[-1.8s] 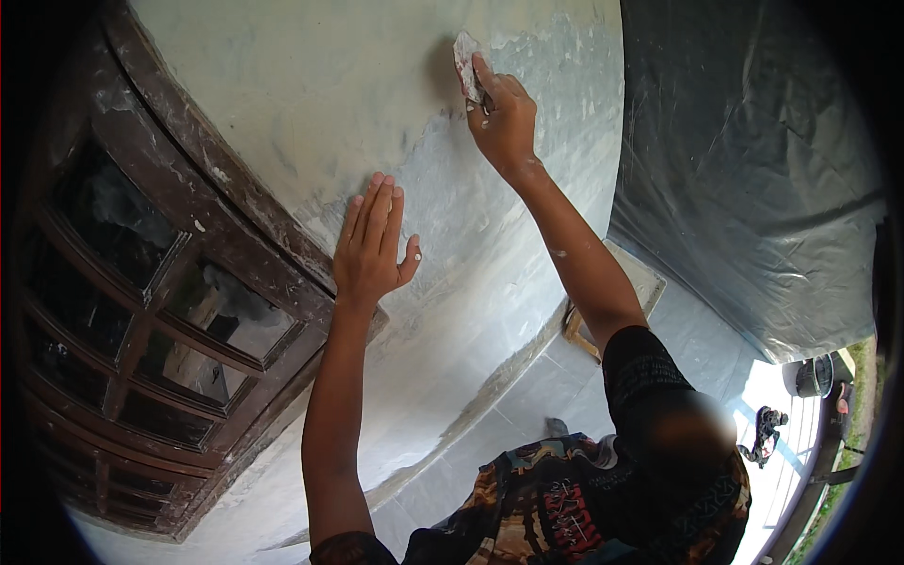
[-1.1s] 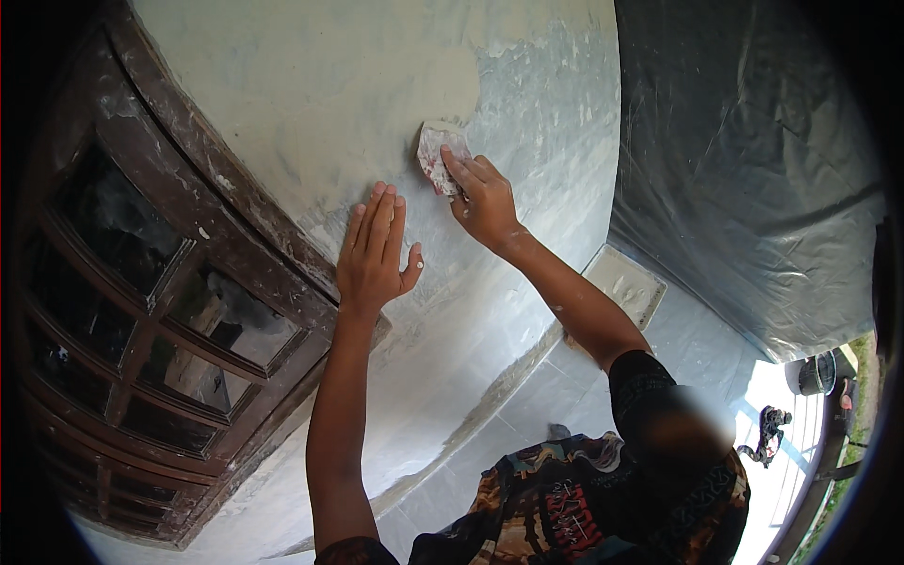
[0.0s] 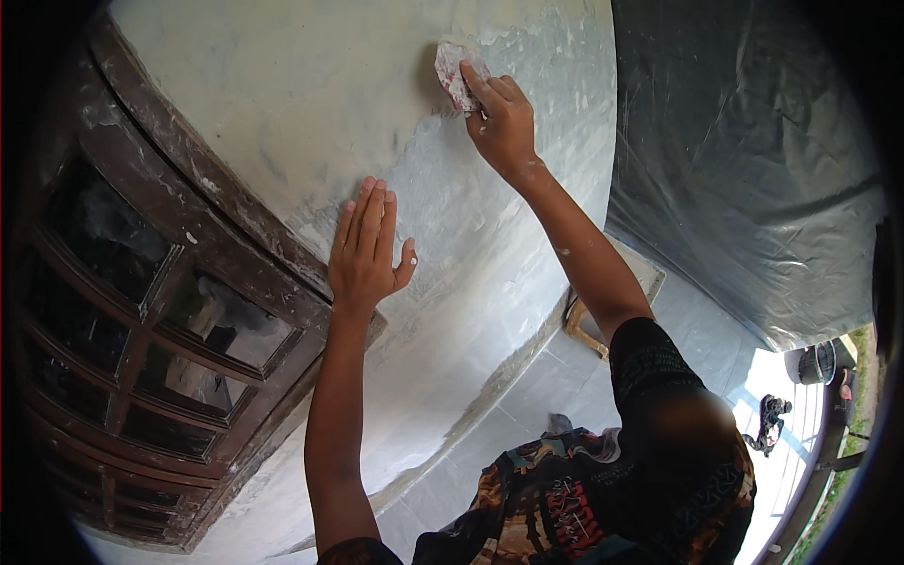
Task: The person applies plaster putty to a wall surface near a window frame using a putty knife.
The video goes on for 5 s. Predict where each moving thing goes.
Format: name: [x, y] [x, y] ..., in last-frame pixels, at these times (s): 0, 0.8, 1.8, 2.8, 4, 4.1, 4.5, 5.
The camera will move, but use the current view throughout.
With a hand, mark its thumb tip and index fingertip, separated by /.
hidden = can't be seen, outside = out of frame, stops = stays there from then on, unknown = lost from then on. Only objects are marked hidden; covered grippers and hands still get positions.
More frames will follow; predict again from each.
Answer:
red plaster-covered putty knife: [459, 76] [434, 149] [450, 101] [450, 69] [440, 147] [462, 86] [453, 98] [448, 74]
right hand: [478, 112]/[462, 64] [452, 187]/[431, 140] [459, 140]/[456, 87] [465, 105]/[459, 56] [455, 168]/[450, 117] [465, 127]/[466, 77] [459, 140]/[457, 92] [452, 121]/[456, 72]

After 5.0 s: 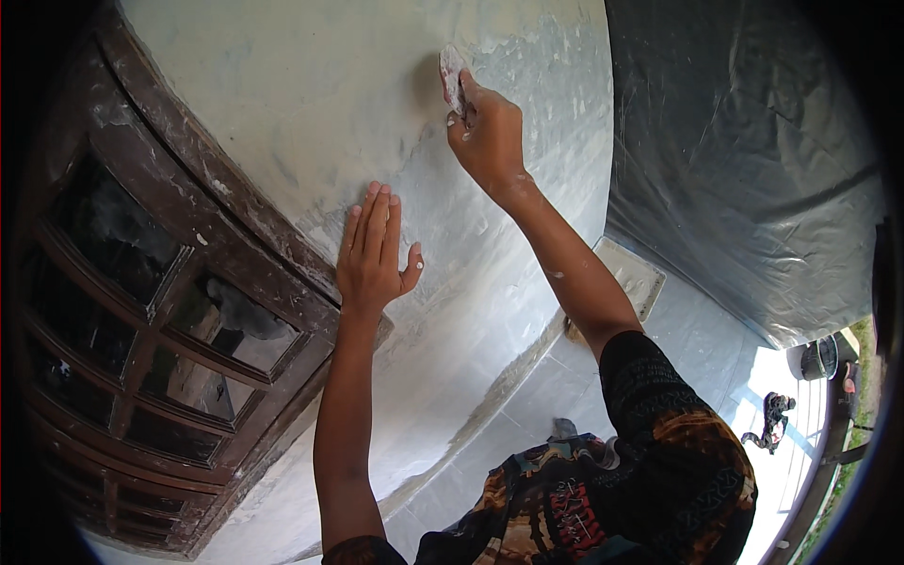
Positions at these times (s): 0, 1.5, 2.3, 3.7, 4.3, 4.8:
red plaster-covered putty knife: [452, 79] [456, 80] [455, 86] [447, 105] [459, 70] [458, 73]
right hand: [456, 126]/[460, 78] [468, 115]/[469, 71] [459, 128]/[461, 80] [450, 152]/[450, 102] [464, 114]/[469, 66] [465, 113]/[469, 71]

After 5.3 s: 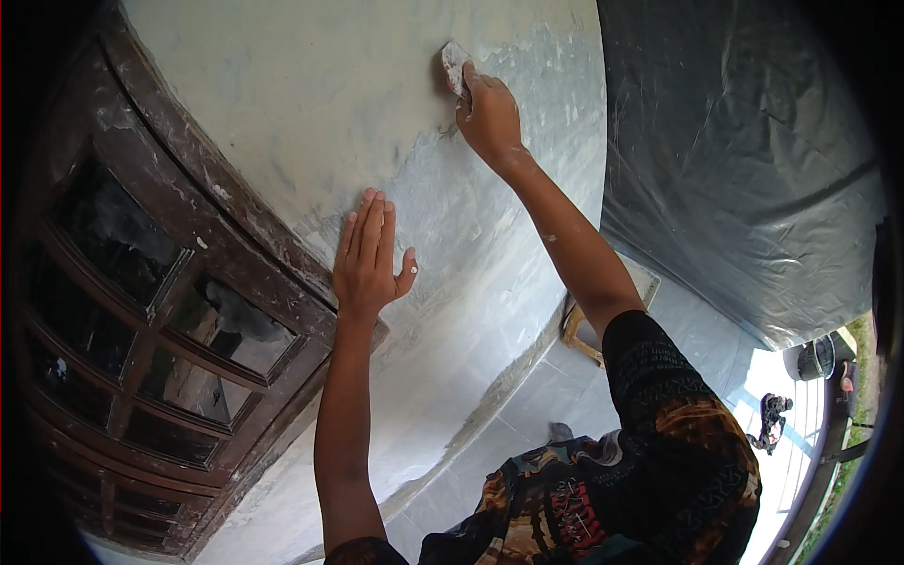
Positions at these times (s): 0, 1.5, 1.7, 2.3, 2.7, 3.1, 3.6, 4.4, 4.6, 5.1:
red plaster-covered putty knife: [455, 71] [430, 138] [450, 97] [457, 71] [443, 84] [438, 135] [461, 124] [441, 154] [457, 121] [465, 211]
right hand: [465, 107]/[469, 67] [447, 163]/[445, 119] [453, 135]/[453, 92] [464, 106]/[467, 63] [451, 127]/[447, 78] [453, 171]/[441, 125] [467, 161]/[464, 116] [456, 178]/[445, 136] [467, 156]/[461, 111] [469, 244]/[459, 226]

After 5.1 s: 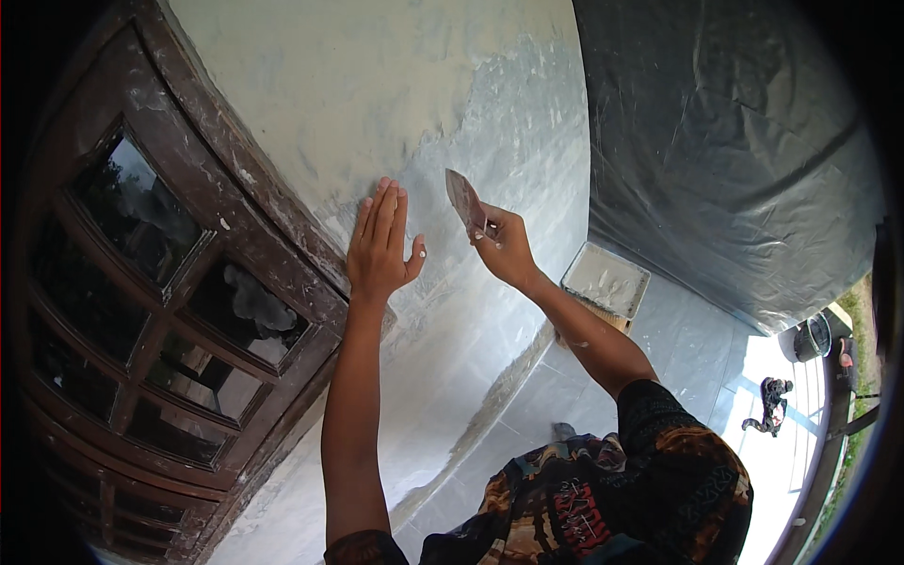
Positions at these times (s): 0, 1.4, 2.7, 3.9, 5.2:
red plaster-covered putty knife: [466, 202] [609, 300] [613, 343] [596, 304] [614, 255]
left hand: [414, 235]/[399, 191] [588, 297]/[582, 285] [579, 318]/[576, 309] [587, 316]/[584, 304] [580, 263]/[573, 246]
right hand: [470, 232]/[461, 217] [612, 308]/[610, 309] [618, 350]/[619, 348] [605, 306]/[600, 304] [622, 254]/[613, 251]

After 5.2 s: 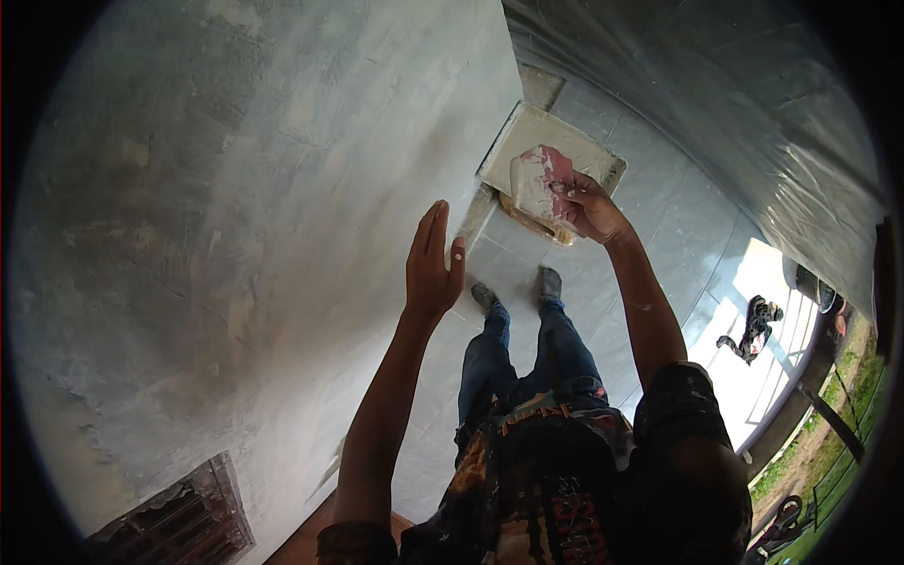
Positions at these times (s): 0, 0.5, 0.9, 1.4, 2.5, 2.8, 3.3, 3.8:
red plaster-covered putty knife: [544, 186] [455, 119] [247, 260] [55, 355] [47, 298] [139, 340] [120, 328] [97, 336]
left hand: [457, 239]/[444, 203] [311, 281]/[254, 234] [195, 437]/[123, 436] [170, 435]/[119, 443] [191, 418]/[145, 419] [193, 423]/[143, 430] stops
right hand: [560, 189]/[544, 175] [490, 144]/[458, 115] [311, 294]/[243, 242] [103, 333]/[34, 369] [120, 283]/[42, 328] [184, 318]/[110, 353] [180, 326]/[108, 341] [163, 335]/[89, 354]

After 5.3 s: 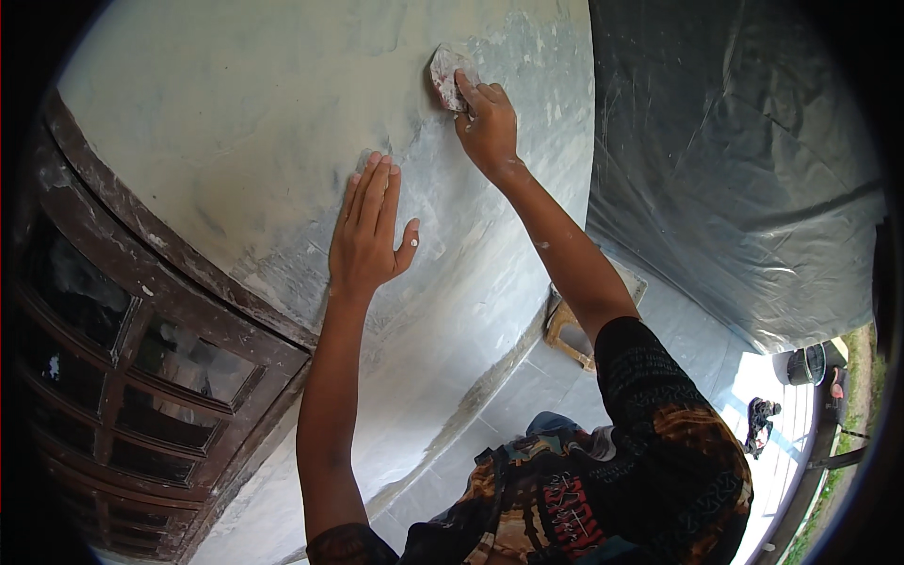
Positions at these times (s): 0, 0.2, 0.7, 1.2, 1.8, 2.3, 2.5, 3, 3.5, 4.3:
red plaster-covered putty knife: [451, 79] [430, 157] [435, 147] [446, 122] [457, 64] [438, 74] [419, 164] [427, 160] [430, 143] [422, 165]
right hand: [467, 119]/[457, 76] [455, 175]/[442, 134] [453, 167]/[442, 127] [456, 160]/[449, 115] [467, 104]/[464, 57] [452, 111]/[446, 66] [440, 198]/[421, 157] [447, 192]/[431, 152] [449, 181]/[437, 133] [439, 200]/[426, 157]

